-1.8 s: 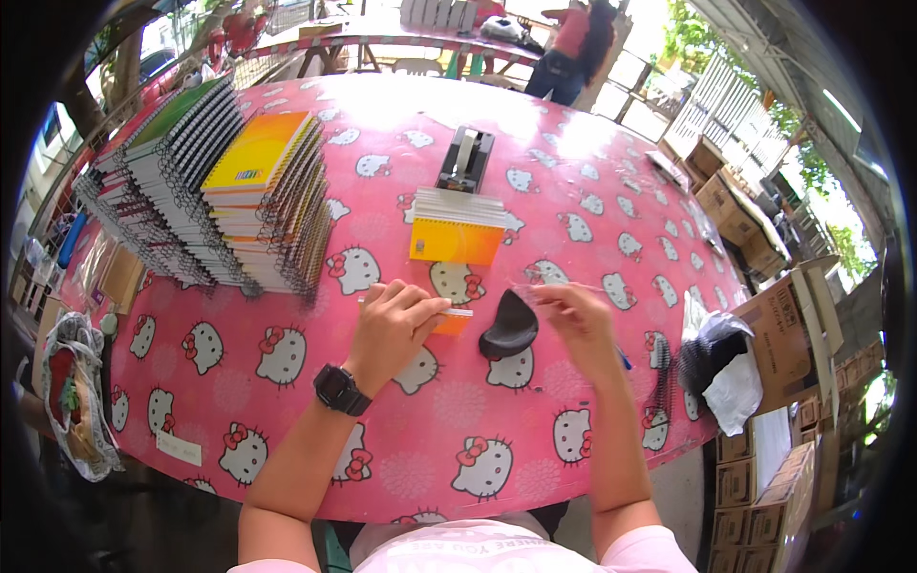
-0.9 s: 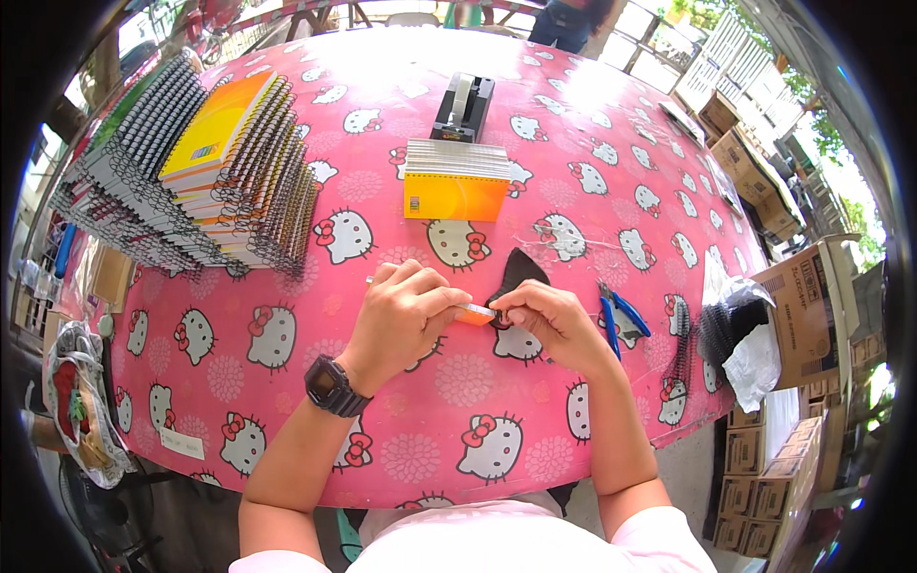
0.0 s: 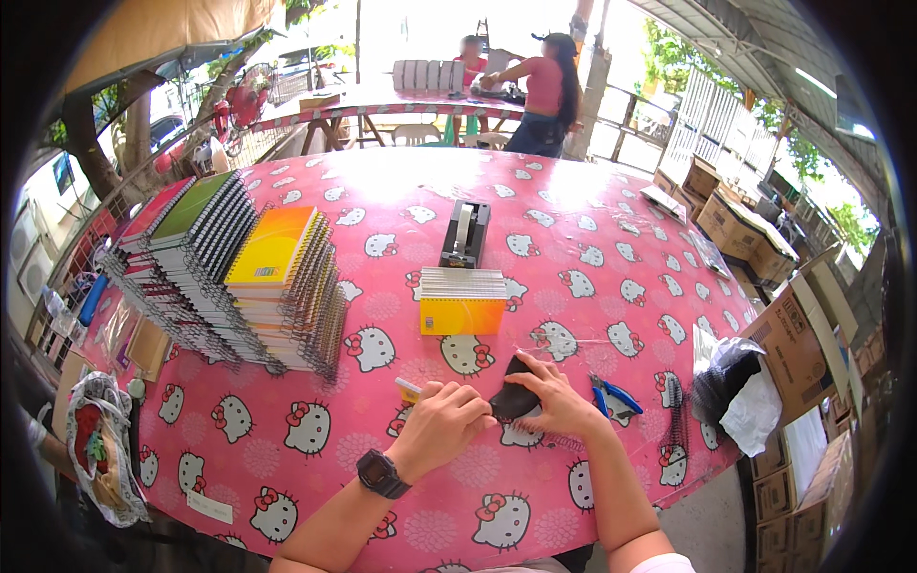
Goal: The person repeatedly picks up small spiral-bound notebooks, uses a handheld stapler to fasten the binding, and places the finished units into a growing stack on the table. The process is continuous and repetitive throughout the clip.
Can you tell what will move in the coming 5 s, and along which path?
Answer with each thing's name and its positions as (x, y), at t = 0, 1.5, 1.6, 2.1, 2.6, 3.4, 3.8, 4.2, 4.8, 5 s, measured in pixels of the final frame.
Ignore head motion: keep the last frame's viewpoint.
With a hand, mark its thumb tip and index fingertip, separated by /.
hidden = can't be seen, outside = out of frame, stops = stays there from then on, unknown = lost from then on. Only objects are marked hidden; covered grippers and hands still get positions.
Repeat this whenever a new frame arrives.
yellow-orange notebook: (441, 403) (458, 420) (457, 417) (462, 417) (462, 417) (472, 425) (485, 429) stops
black rubber pad: (516, 393) (507, 402) (495, 410) (496, 405) (488, 403) (493, 396) (518, 393) stops
black spiral coil: (545, 434) (507, 433) (511, 437) (502, 428) (487, 427) (482, 425) (494, 405) (500, 402) stops
left hand: (492, 425)/(483, 411) (472, 428)/(469, 381) (472, 428)/(466, 376) (440, 404)/(437, 388) (435, 404)/(436, 390) (442, 404)/(449, 380) (471, 407)/(474, 379) (470, 403)/(472, 385) (474, 404)/(477, 390) (474, 407)/(478, 394)
right hand: (518, 425)/(509, 379) (511, 408)/(495, 403) (512, 412)/(493, 406) (512, 408)/(493, 399) (501, 408)/(483, 399) (492, 404)/(493, 384) (492, 415)/(488, 397) (496, 410)/(497, 394) stops

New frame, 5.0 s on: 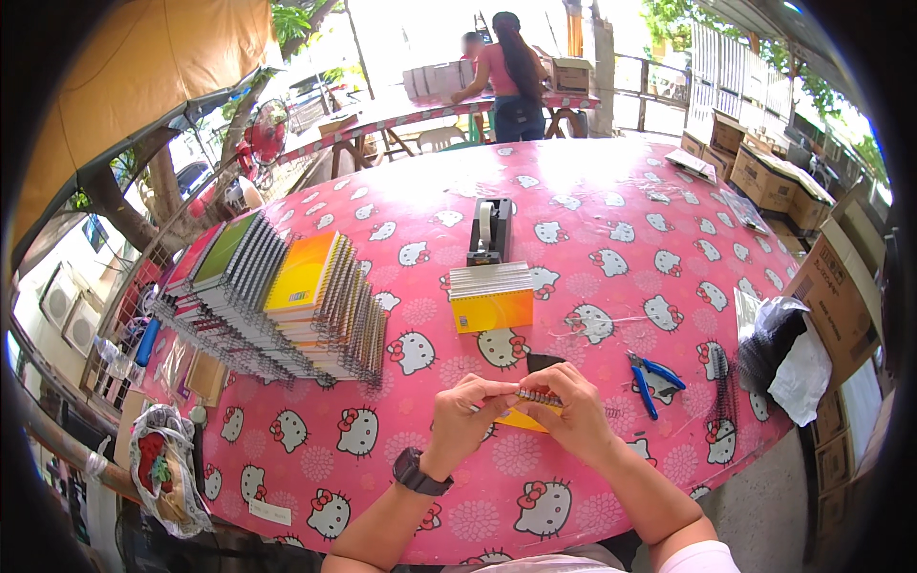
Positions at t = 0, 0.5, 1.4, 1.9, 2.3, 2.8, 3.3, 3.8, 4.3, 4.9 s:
yellow-orange notebook: (519, 415) (525, 423) (297, 268) (310, 268) (304, 267) stops
yellow-orange notebook: (491, 311) (491, 311) (491, 311) (491, 311) (491, 311) (492, 310) (467, 368) (482, 405) (484, 400) (481, 397)
black spiral coil: (530, 395) (530, 402) (310, 228) (324, 271) stops
black spiral coil: hidden hidden hidden hidden hidden hidden hidden (720, 384) (720, 384) (568, 383)
left hand: (508, 398)/(510, 385) (512, 403)/(517, 395) (244, 199)/(259, 194) (326, 222)/(331, 222) (327, 212)/(321, 219) (495, 299)/(493, 287) (461, 360)/(459, 351) (488, 392)/(491, 383) (494, 389)/(502, 379) (497, 392)/(499, 379)
right hand: (525, 401)/(530, 387) (519, 414)/(532, 394) (531, 392)/(536, 353) (513, 413)/(515, 392) (508, 417)/(510, 401) (516, 411)/(514, 401) (721, 331)/(727, 328) (722, 360)/(731, 357) (716, 350)/(726, 343) (563, 385)/(545, 368)

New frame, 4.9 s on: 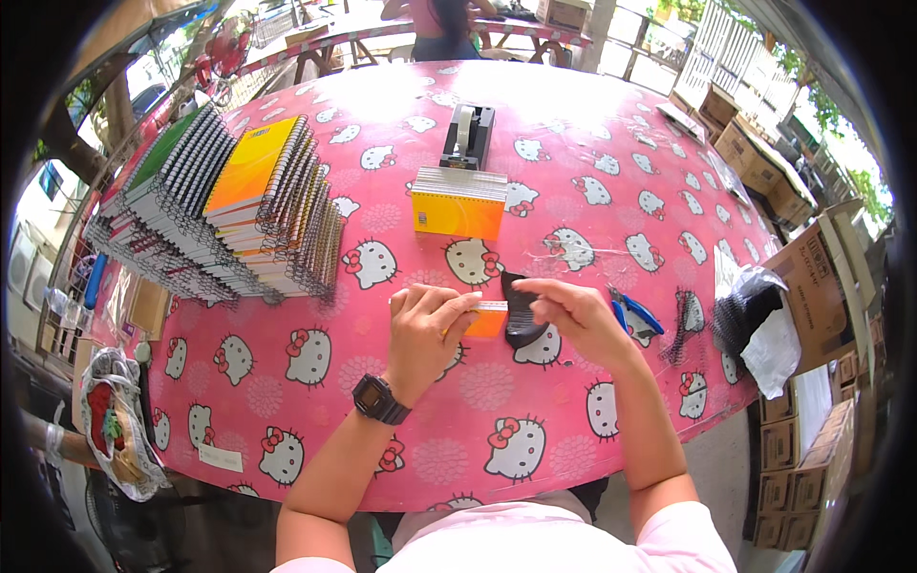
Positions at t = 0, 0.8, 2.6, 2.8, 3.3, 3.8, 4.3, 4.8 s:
yellow-orange notebook: (456, 318) (461, 318) (466, 333) (456, 340) (479, 338) (502, 335) stops
black rubber pad: (521, 311) (521, 311) (506, 329) (505, 325) (511, 315) (511, 317) (519, 314) (507, 299)
black spiral coil: (552, 311) (546, 324) (528, 357) (508, 371) (510, 367) (527, 352) (523, 344) (526, 337)
left hand: (471, 313)/(475, 299) (488, 327)/(483, 308) (461, 339)/(434, 267) (447, 345)/(426, 286) (451, 334)/(443, 310) (456, 335)/(458, 316) (461, 331)/(465, 308) (467, 334)/(471, 313)
right hand: (545, 313)/(528, 291) (514, 328)/(506, 298) (511, 327)/(491, 321) (500, 329)/(483, 319) (509, 317)/(494, 314) (513, 319)/(495, 316) (529, 318)/(503, 307) (516, 313)/(520, 277)

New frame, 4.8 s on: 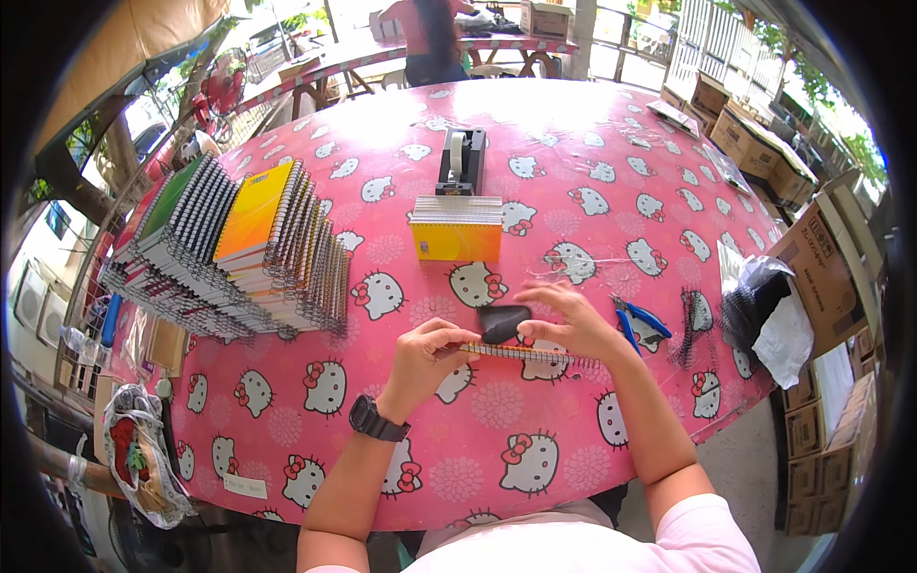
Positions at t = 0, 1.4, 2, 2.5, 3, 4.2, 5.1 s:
yellow-orange notebook: (504, 354) (502, 377) (515, 395) (504, 373) (267, 194) (253, 210) (253, 210)
yellow-orange notebook: (457, 242) (457, 242) (457, 242) (457, 242) (457, 242) (455, 245) (439, 349)
black spiral coil: (530, 355) (520, 361) (524, 369) (394, 273) (248, 160) (281, 206) (281, 206)
left hand: (472, 357)/(475, 337) (485, 366)/(484, 352) (493, 370)/(470, 355) (504, 358)/(491, 339) (212, 216)/(197, 207) (469, 232)/(472, 218) (458, 340)/(460, 333)
right hand: (517, 333)/(520, 298) (495, 369)/(501, 347) (491, 374)/(515, 360) (508, 350)/(512, 346) (543, 309)/(552, 272) (556, 304)/(562, 286) (676, 299)/(673, 266)

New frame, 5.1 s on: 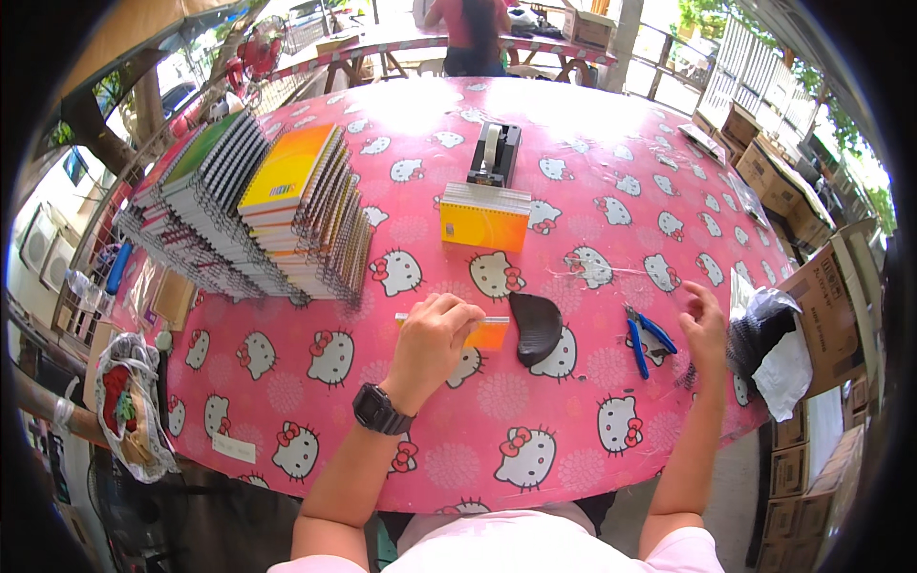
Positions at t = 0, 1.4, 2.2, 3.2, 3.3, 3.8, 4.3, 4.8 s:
yellow-orange notebook: (453, 331) (464, 343) (461, 349) (464, 347) (463, 347) (475, 358) (476, 346) (495, 358)
black spiral coil: hidden (550, 339) (560, 377) (544, 376) (540, 373) (527, 375) (526, 363) (531, 365)
left hand: (473, 324)/(476, 317) (480, 345)/(487, 334) (511, 368)/(511, 346) (495, 356)/(488, 334) (482, 353)/(472, 338) (493, 369)/(491, 322) (466, 337)/(462, 295) (464, 341)/(467, 322)
right hand: (686, 315)/(687, 284) (537, 346)/(528, 330) (536, 377)/(525, 320) (545, 346)/(527, 318) (575, 323)/(529, 326) (572, 356)/(532, 344) (553, 333)/(527, 326) (531, 343)/(529, 331)

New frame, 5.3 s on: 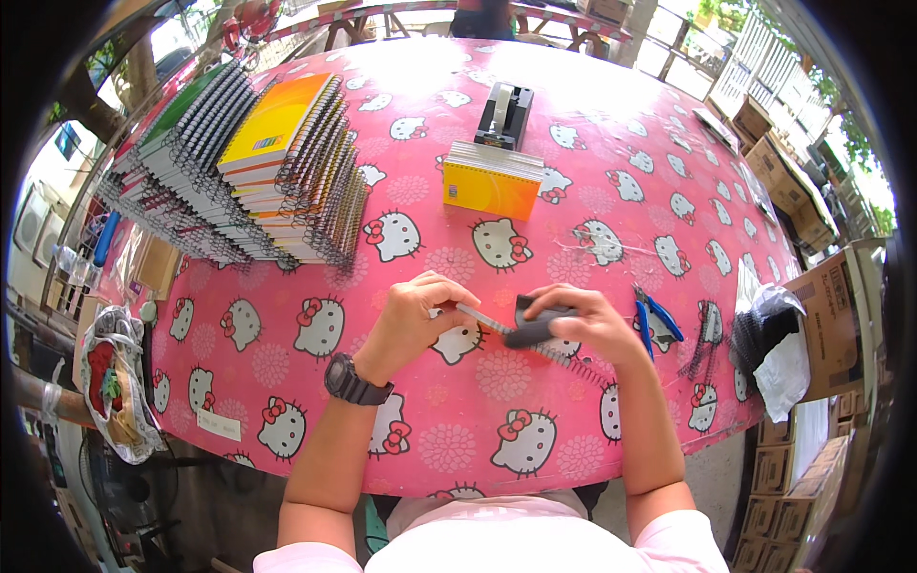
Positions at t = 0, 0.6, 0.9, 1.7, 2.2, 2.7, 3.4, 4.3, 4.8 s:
yellow-orange notebook: (497, 328) (513, 340) (515, 334) (508, 335) (514, 343) (522, 343) (528, 354) (420, 312) (418, 321)
black rubber pad: (539, 325) (535, 315) (541, 324) (558, 293) stops
black spiral coil: (552, 355) (527, 360) (532, 352) (519, 322) (527, 329) (536, 344) (542, 321) (433, 284) (436, 279)
left hand: (468, 321)/(472, 301) (465, 318)/(475, 278) (466, 319)/(478, 281) (492, 326)/(499, 306) (498, 334)/(502, 319) (503, 342)/(508, 335) (512, 316)/(513, 298) (419, 324)/(422, 295) (416, 353)/(415, 311)
right hand: (565, 313)/(538, 313) (540, 320)/(534, 309) (563, 329)/(532, 316) (531, 332)/(527, 314) (521, 336)/(521, 314) (514, 354)/(528, 334) (521, 346)/(538, 285) (463, 337)/(469, 283) (472, 292)/(455, 273)

